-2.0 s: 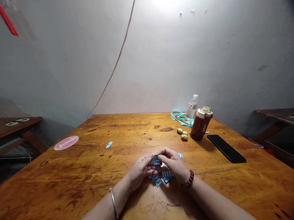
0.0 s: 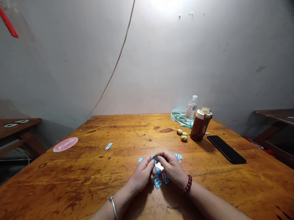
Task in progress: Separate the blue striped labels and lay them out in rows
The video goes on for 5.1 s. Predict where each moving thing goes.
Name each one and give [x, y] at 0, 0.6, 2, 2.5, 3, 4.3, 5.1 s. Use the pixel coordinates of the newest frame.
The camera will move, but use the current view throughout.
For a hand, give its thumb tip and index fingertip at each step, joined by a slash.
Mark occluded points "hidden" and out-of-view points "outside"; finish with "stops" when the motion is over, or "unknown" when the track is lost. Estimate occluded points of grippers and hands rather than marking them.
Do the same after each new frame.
blue striped label piece: [155, 159] [155, 161] [157, 156] [140, 151] [140, 152] stops
blue striped label strip: hidden hidden hidden hidden hidden [146, 170] [151, 167]
left hand: [155, 160]/[156, 167] [155, 159]/[155, 166] [150, 156]/[153, 159] [147, 169]/[148, 169] [140, 158]/[141, 159] [143, 172]/[145, 170] [150, 159]/[152, 167]
right hand: [159, 156]/[156, 159] [157, 164]/[153, 155] [161, 153]/[161, 156] [143, 150]/[142, 151] [144, 151]/[142, 152] [156, 167]/[153, 166] [155, 162]/[153, 164]

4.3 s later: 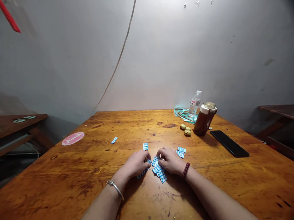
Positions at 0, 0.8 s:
blue striped label strip: [151, 162] [156, 158]
left hand: [149, 163]/[150, 161] [155, 151]/[157, 158]

